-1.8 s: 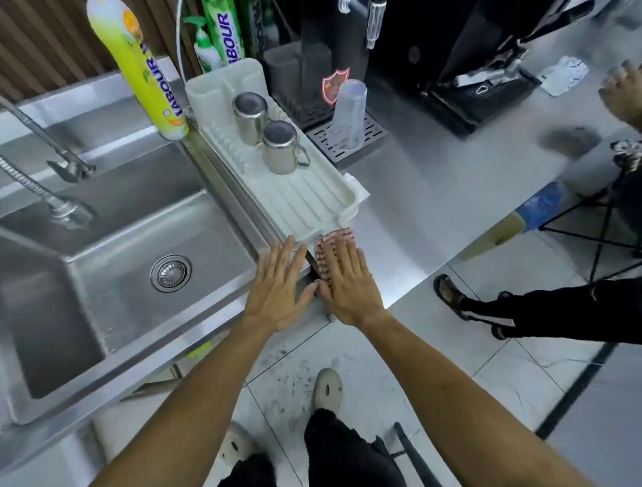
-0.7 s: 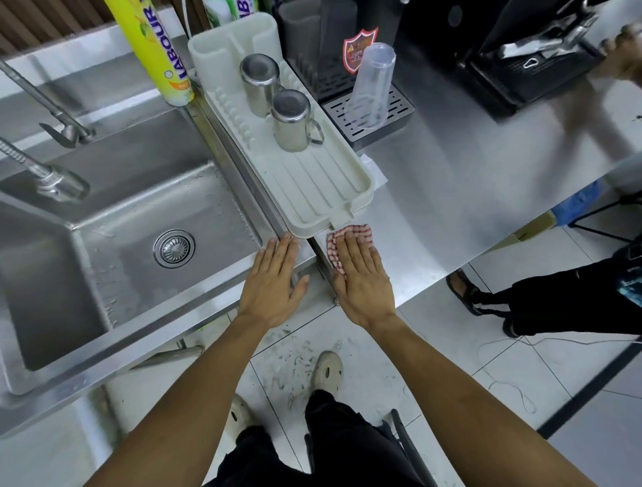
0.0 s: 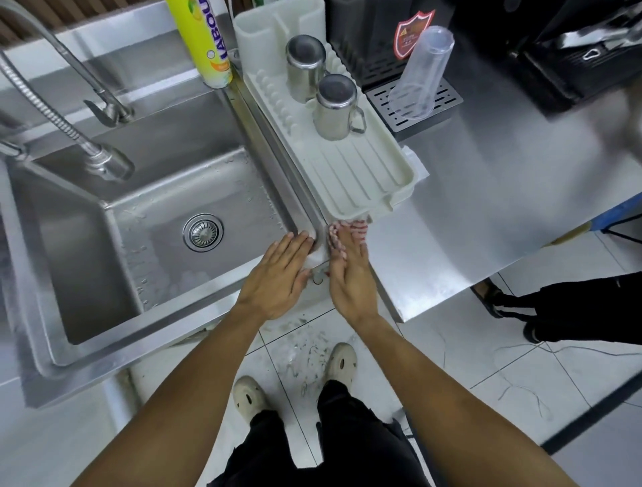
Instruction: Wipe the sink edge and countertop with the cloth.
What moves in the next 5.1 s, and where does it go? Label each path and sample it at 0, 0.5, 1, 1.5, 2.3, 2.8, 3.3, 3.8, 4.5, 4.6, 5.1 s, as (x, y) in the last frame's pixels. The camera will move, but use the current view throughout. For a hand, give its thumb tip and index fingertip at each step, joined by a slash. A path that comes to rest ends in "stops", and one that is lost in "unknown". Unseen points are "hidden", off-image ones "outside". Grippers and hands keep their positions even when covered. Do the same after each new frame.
red and white checked cloth: (348, 239) (303, 231) (286, 249) (290, 245) (258, 262) (245, 263) (224, 281) (241, 273) (247, 263) (283, 246) (221, 279)
left hand: (306, 268)/(306, 237) (250, 298)/(251, 265) (238, 303)/(247, 269) (227, 307)/(238, 275) (208, 316)/(218, 284) (203, 318)/(213, 286) (198, 322)/(204, 288) (192, 324)/(199, 292) (159, 338)/(167, 305) (158, 338)/(167, 305) (129, 349)/(131, 314)
right hand: (338, 251)/(341, 225) (297, 254)/(302, 224) (269, 273)/(277, 242) (282, 270)/(285, 243) (254, 291)/(254, 263) (241, 293)/(242, 265) (213, 284)/(220, 277) (196, 276)/(214, 288) (240, 283)/(244, 257) (273, 260)/(282, 238) (212, 296)/(215, 271)

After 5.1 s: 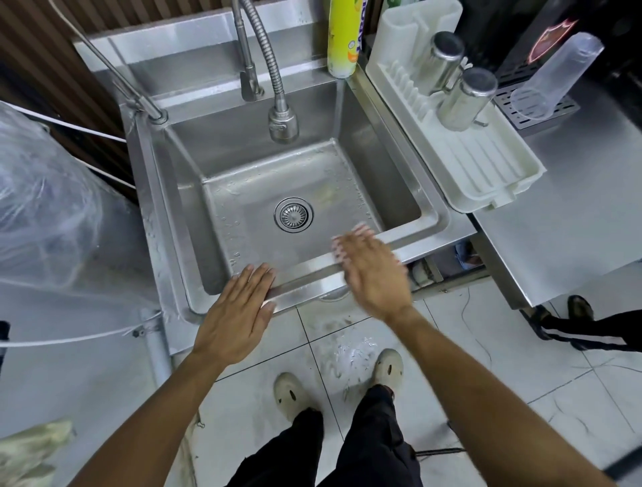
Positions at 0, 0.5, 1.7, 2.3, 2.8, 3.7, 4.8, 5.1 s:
red and white checked cloth: (356, 246) (310, 276) (283, 292) (264, 290) (253, 298) (272, 291) (167, 282) (159, 232)
left hand: (270, 303)/(266, 272) (259, 306)/(255, 277) (214, 309)/(211, 279) (205, 310)/(206, 281) (241, 292)/(237, 268) (280, 283)/(282, 269) (186, 290)/(176, 262) (179, 239)/(170, 213)
right hand: (350, 261)/(347, 240) (270, 269)/(282, 283) (250, 285)/(261, 282) (234, 299)/(244, 272) (301, 272)/(302, 264) (314, 261)/(317, 267) (283, 274)/(287, 268) (246, 292)/(248, 276)

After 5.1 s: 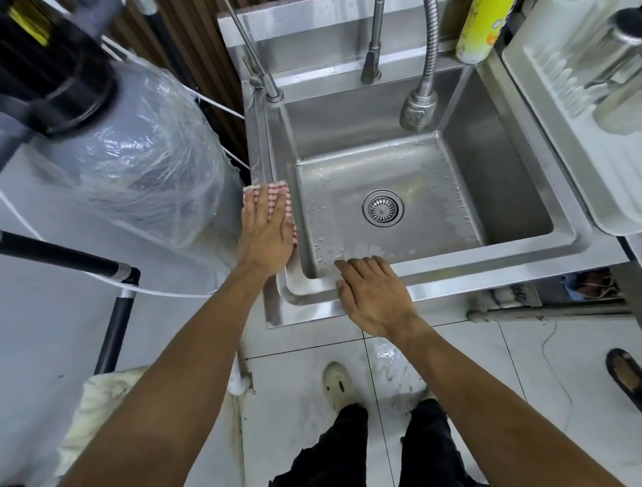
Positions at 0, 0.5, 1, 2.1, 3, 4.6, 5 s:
red and white checked cloth: (268, 208) (281, 268) (288, 289) (289, 231) (265, 191) (272, 151) (275, 145)
left hand: (285, 218)/(280, 191) (289, 276)/(296, 249) (295, 301)/(298, 269) (307, 251)/(290, 256) (277, 197)/(258, 171) (284, 164)/(277, 139) (292, 167)/(291, 148)
right hand: (344, 282)/(344, 265) (347, 279)/(346, 271) (346, 280)/(346, 272) (347, 279)/(351, 281) (344, 280)/(349, 281) (268, 258)/(284, 224) (301, 266)/(306, 250)

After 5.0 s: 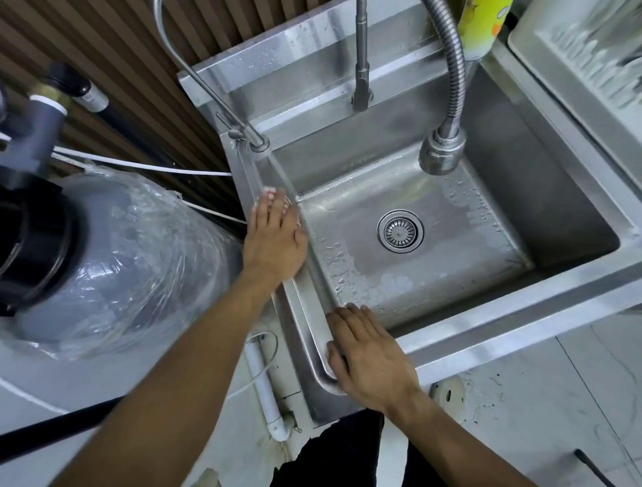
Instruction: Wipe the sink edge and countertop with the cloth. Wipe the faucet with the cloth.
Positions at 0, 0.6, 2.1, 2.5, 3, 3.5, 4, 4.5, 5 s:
red and white checked cloth: (274, 205) (295, 280) (253, 181) (243, 156) (249, 159) (291, 98) (302, 109) (317, 105) (319, 85)
left hand: (298, 226)/(291, 202) (331, 298)/(316, 306) (298, 279)/(278, 250) (298, 270)/(276, 240) (296, 255)/(273, 225) (273, 186)/(257, 167) stops
right hand: (335, 346)/(335, 319) (367, 345)/(373, 354) (233, 212)/(235, 175) (229, 182)/(228, 149) (254, 184)/(236, 163) (281, 103)/(273, 92) (279, 135)/(280, 105) (294, 123)/(309, 92) (337, 80)/(331, 74)

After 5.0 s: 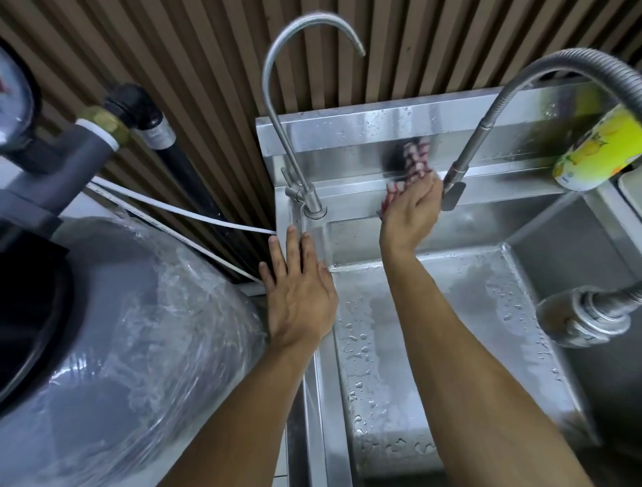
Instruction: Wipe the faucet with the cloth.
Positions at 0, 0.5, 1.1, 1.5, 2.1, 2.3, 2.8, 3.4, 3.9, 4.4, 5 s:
red and white checked cloth: (408, 174) (393, 119) (315, 155) (350, 142) (338, 169) (287, 155) (293, 145) (293, 135) (337, 144) (429, 125) (343, 195)
thin gooseneck steel faucet: (272, 112) (272, 112) (272, 112) (272, 112) (282, 121) (285, 119) (285, 117) (286, 118) (283, 117) (282, 112) (274, 114)
left hand: (319, 263)/(303, 236) (320, 264)/(302, 233) (319, 263)/(302, 233) (322, 266)/(305, 239) (318, 208)/(281, 186) (321, 225)/(279, 189) (319, 226)/(279, 185) (313, 227)/(278, 186) (315, 229)/(279, 186) (311, 227)/(281, 185) (294, 221)/(280, 189)
right hand: (435, 177)/(424, 166) (368, 154)/(383, 112) (343, 182)/(310, 160) (355, 179)/(344, 135) (358, 198)/(326, 181) (320, 184)/(285, 166) (321, 171)/(289, 146) (316, 170)/(287, 137) (354, 179)/(323, 136) (408, 168)/(431, 103) (341, 212)/(332, 185)

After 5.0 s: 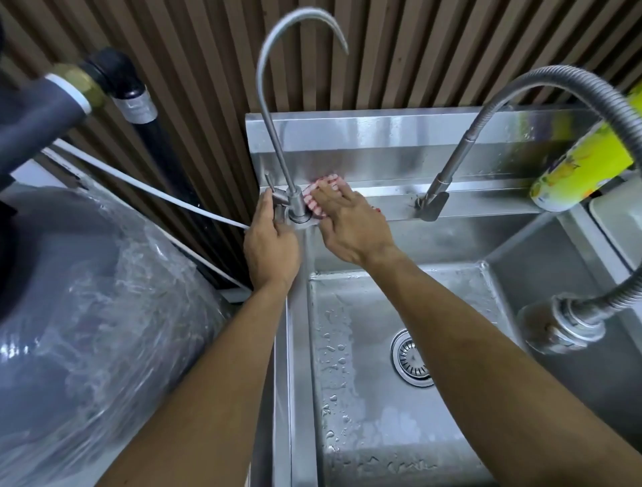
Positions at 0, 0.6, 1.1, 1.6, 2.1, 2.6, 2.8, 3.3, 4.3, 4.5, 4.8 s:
red and white checked cloth: (329, 198) (325, 201) (345, 209) (277, 222) (284, 225) (341, 213) (369, 198) (386, 199) (358, 137) (426, 135) (390, 174)
left hand: (277, 220)/(266, 187) (308, 260)/(284, 226) (303, 204)/(277, 185) (311, 319)/(295, 279) (297, 315)/(276, 273) (306, 239)/(281, 212) (306, 244)/(285, 215) (306, 245)/(285, 213) (308, 250)/(288, 221) (308, 250)/(289, 222) (307, 237)/(290, 212)
right hand: (326, 214)/(318, 187) (322, 220)/(318, 195) (354, 217)/(340, 203) (260, 233)/(256, 208) (286, 238)/(272, 214) (328, 219)/(331, 189) (357, 208)/(369, 185) (366, 202)/(380, 177) (341, 157)/(359, 119) (426, 124)/(466, 132) (368, 201)/(404, 166)

